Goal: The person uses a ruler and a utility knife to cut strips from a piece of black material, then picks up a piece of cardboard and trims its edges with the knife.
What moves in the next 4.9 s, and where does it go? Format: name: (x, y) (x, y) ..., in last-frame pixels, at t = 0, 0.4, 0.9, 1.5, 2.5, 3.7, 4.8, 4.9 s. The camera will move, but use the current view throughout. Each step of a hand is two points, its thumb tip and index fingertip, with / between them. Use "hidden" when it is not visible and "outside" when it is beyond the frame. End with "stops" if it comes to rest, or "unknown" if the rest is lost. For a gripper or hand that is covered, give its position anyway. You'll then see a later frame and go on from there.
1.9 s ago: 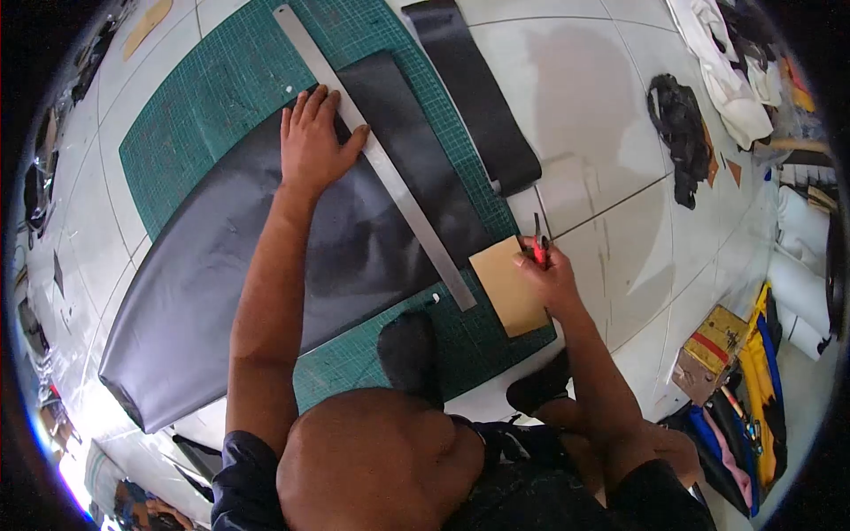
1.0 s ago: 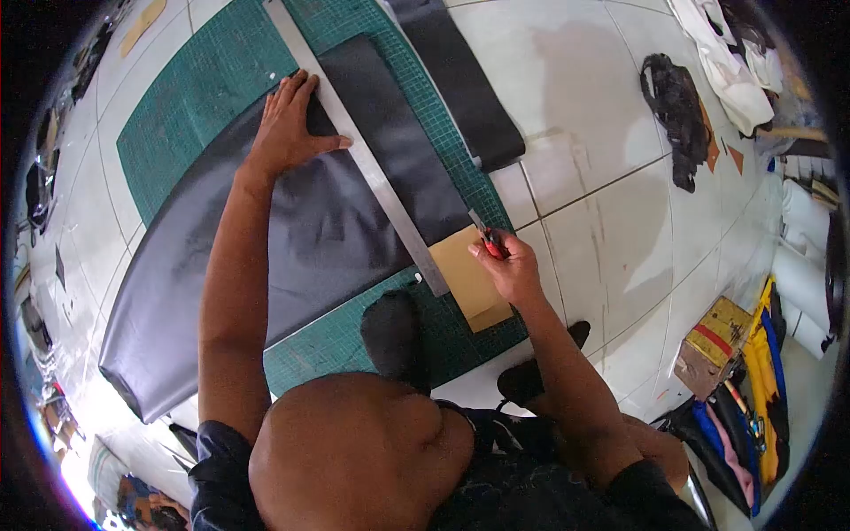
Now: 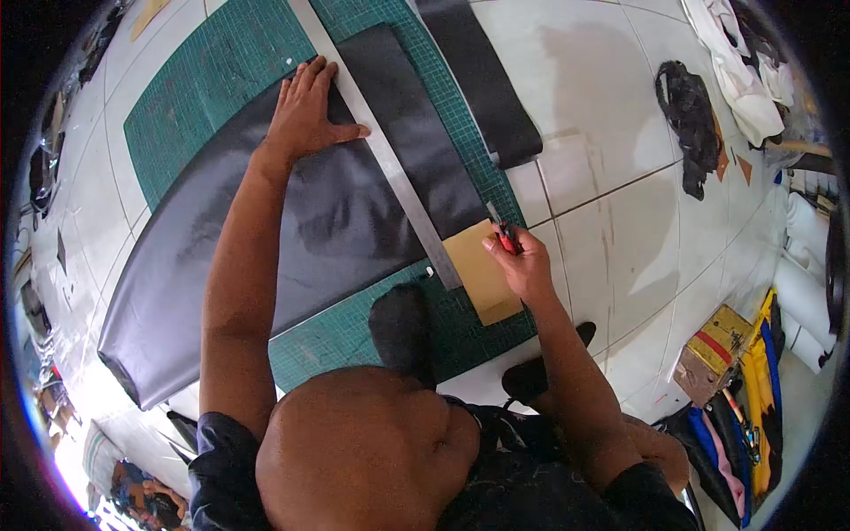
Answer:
red utility knife: (506, 235) (543, 241) (497, 163) (348, 58) (463, 272) (344, 56) (496, 284) (511, 270)
tan cardboard template: (483, 273) (515, 277) (539, 261) stops
left hand: (362, 130)/(330, 60) (362, 133)/(330, 61) (367, 144)/(329, 62) (364, 145)/(330, 63) (370, 142)/(330, 61) (367, 142)/(331, 61) (370, 110)/(330, 59) (365, 66)/(325, 37)
right hand: (488, 244)/(494, 234) (527, 241)/(531, 233) (482, 154)/(486, 164) (354, 86)/(367, 72) (469, 305)/(481, 288) (346, 77)/(362, 71) (502, 309)/(513, 298) (510, 294)/(522, 286)

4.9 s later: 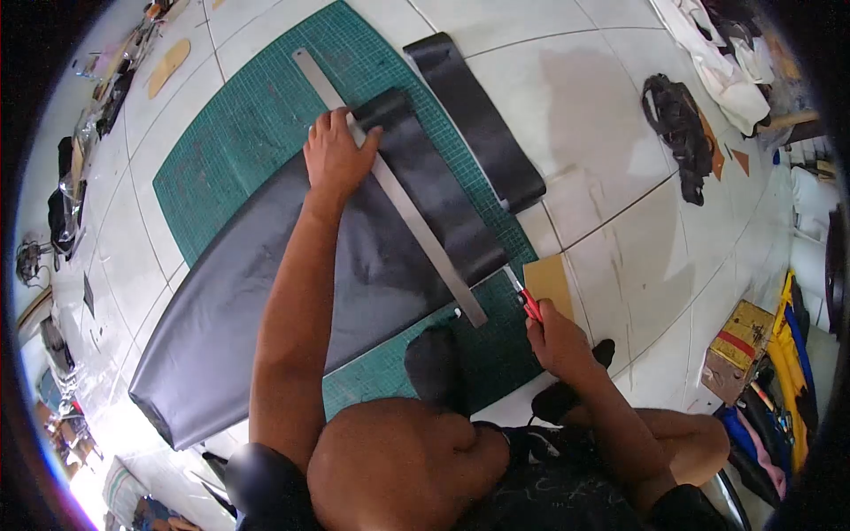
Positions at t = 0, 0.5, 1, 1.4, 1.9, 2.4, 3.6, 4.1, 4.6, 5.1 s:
long steel ruler: (394, 191) (394, 191) (394, 191) (394, 191) (383, 175) (352, 203) (353, 213) (397, 172) (401, 180) (393, 183)
red utility knife: (529, 304) (505, 198) (563, 180) (568, 193) (467, 293) (456, 320) (491, 276) (529, 253) (578, 275) (577, 281)
tan cardboard template: (549, 287) (549, 287) (549, 287) (549, 287) (549, 287) (549, 287) (549, 287) (549, 287) (545, 301) (541, 307)
large black material sheet: (332, 275) (332, 275) (332, 275) (332, 275) (332, 275) (332, 275) (312, 274) (334, 253) (331, 270) (331, 270)
black material strip: (438, 186) (444, 171) (489, 129) (480, 123) stops
left hand: (382, 134)/(342, 107) (404, 110)/(404, 107) (442, 40)/(437, 35) (427, 50)/(407, 21) (330, 164)/(316, 142) (325, 164)/(307, 141) (341, 133)/(336, 121) (385, 104)/(373, 79) (409, 160)/(353, 113) (401, 172)/(351, 118)
right hand: (530, 325)/(540, 316) (477, 217)/(501, 193) (532, 191)/(554, 185) (534, 200)/(569, 189) (464, 315)/(480, 291) (444, 330)/(460, 309) (458, 282)/(476, 277) (497, 261)/(520, 261) (559, 279)/(575, 279) (547, 290)/(568, 279)

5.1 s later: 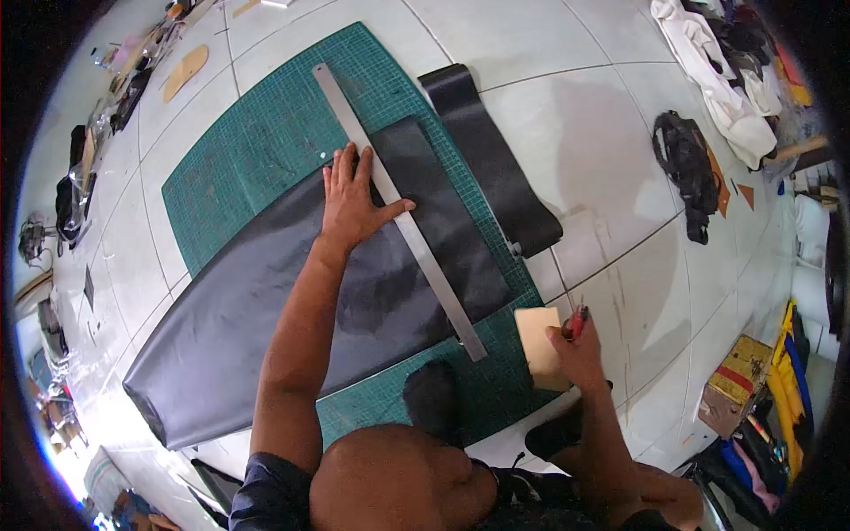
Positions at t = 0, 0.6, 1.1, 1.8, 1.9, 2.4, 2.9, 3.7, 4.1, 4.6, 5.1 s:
long steel ruler: (401, 215) (392, 206) (388, 196) (391, 194) (391, 194) (396, 207) (409, 224) (417, 229) (419, 229) (418, 230) (401, 224)
red utility knife: (578, 323) (454, 125) (435, 126) (435, 125) (435, 124) (455, 122) (534, 307) (527, 310) (528, 310) (527, 315) (534, 316)
tan cardboard template: (541, 348) (427, 174) (406, 170) (408, 167) (409, 165) (421, 167) (512, 341) (521, 343) stops
left hand: (410, 207)/(363, 148) (396, 227)/(361, 151) stops
right hand: (548, 331)/(569, 320) (430, 135)/(442, 132) (411, 138)/(432, 134) (412, 141)/(435, 136) (410, 138)/(436, 136) (429, 134)/(439, 134) (516, 313)/(520, 308) (513, 314)/(519, 309) (513, 315)/(521, 309) (514, 319)/(522, 314) (522, 319)/(527, 314)

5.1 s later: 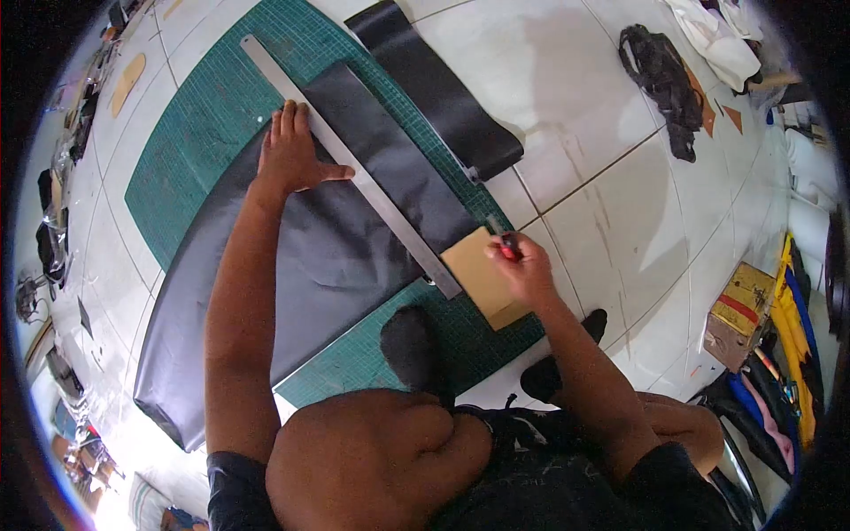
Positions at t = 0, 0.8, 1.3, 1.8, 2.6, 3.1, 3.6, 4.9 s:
red utility knife: (506, 246) (341, 111) (312, 107) (355, 154) (457, 254) (314, 103) (308, 100) (496, 289)
tan cardboard template: (486, 279) (431, 217) stops
left hand: (346, 175)/(298, 103) (346, 177)/(292, 103) (344, 176)/(293, 103) (347, 176)/(294, 101) (347, 177)/(292, 103) (344, 176)/(292, 105) (346, 174)/(295, 103) (327, 97)/(300, 76)
right hand: (492, 250)/(499, 244) (352, 143)/(362, 124) (322, 127)/(334, 112) (366, 179)/(377, 160) (462, 277)/(473, 260) (324, 128)/(337, 113) (319, 120)/(330, 107) (499, 309)/(511, 302)

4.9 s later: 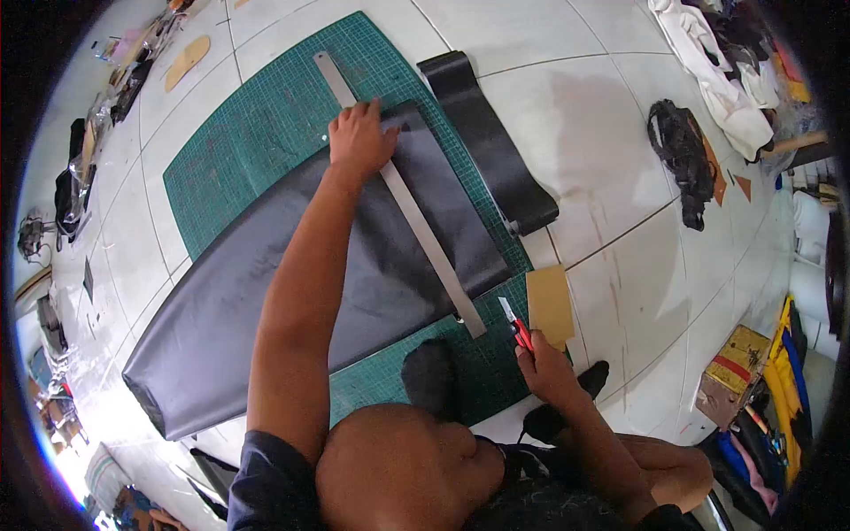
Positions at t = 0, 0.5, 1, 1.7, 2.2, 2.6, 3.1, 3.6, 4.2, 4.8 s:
long steel ruler: (404, 196) (404, 196) (404, 196) (404, 196) (404, 196) (404, 196) (404, 196) (404, 196) (404, 196) (408, 171)
red utility knife: (519, 332) (502, 282) (379, 145) (403, 179) (502, 226) (506, 182) (565, 187) (540, 167) (590, 197) (477, 284)
black material strip: (449, 196) (449, 196) (449, 196) (449, 196) (449, 196) (446, 182) (491, 143) (494, 144) (497, 131) (494, 109)
left hand: (395, 133)/(372, 107) (379, 153)/(361, 114) (378, 173)/(358, 131) (381, 177)/(359, 130) (385, 119)/(364, 92) (405, 120)/(403, 115) (437, 47)/(437, 47) (447, 75)/(434, 53) (455, 50)/(449, 38) (372, 99)/(353, 72)
right hand: (521, 350)/(530, 345) (502, 300)/(509, 296) (383, 172)/(396, 158) (414, 204)/(422, 191) (489, 251)/(503, 245) (473, 201)/(497, 180) (525, 204)/(553, 187) (526, 187)/(549, 183) (561, 197)/(578, 200) (461, 305)/(486, 283)

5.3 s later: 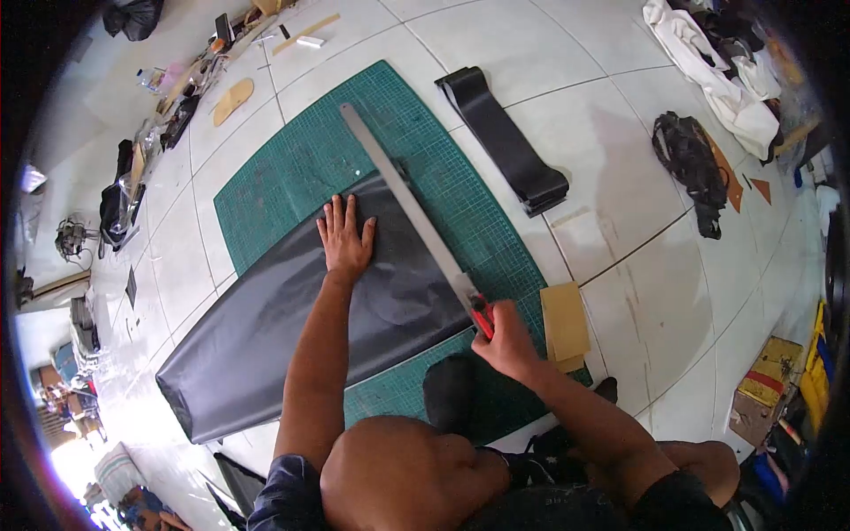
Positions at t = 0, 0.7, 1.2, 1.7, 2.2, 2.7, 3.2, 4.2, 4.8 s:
long steel ruler: (410, 207) (403, 249) (401, 246) (401, 245) (392, 241) stops
red utility knife: (479, 312) (605, 234) (608, 241) (608, 253) (605, 247) (576, 259) (420, 269) (419, 275) (422, 277)
left hand: (371, 218)/(349, 195) (367, 235)/(340, 205) (392, 217)/(356, 185) (398, 222)/(363, 182) (397, 224)/(361, 186) (386, 244)/(369, 214) (415, 281)/(443, 263) (417, 286)/(418, 248) (415, 285)/(420, 250)
right hand: (480, 334)/(490, 311) (592, 238)/(600, 235) (604, 250)/(616, 244) (572, 278)/(597, 274) (591, 250)/(619, 243) (564, 257)/(583, 250) (425, 287)/(423, 262) (422, 287)/(430, 267) (422, 290)/(429, 271)

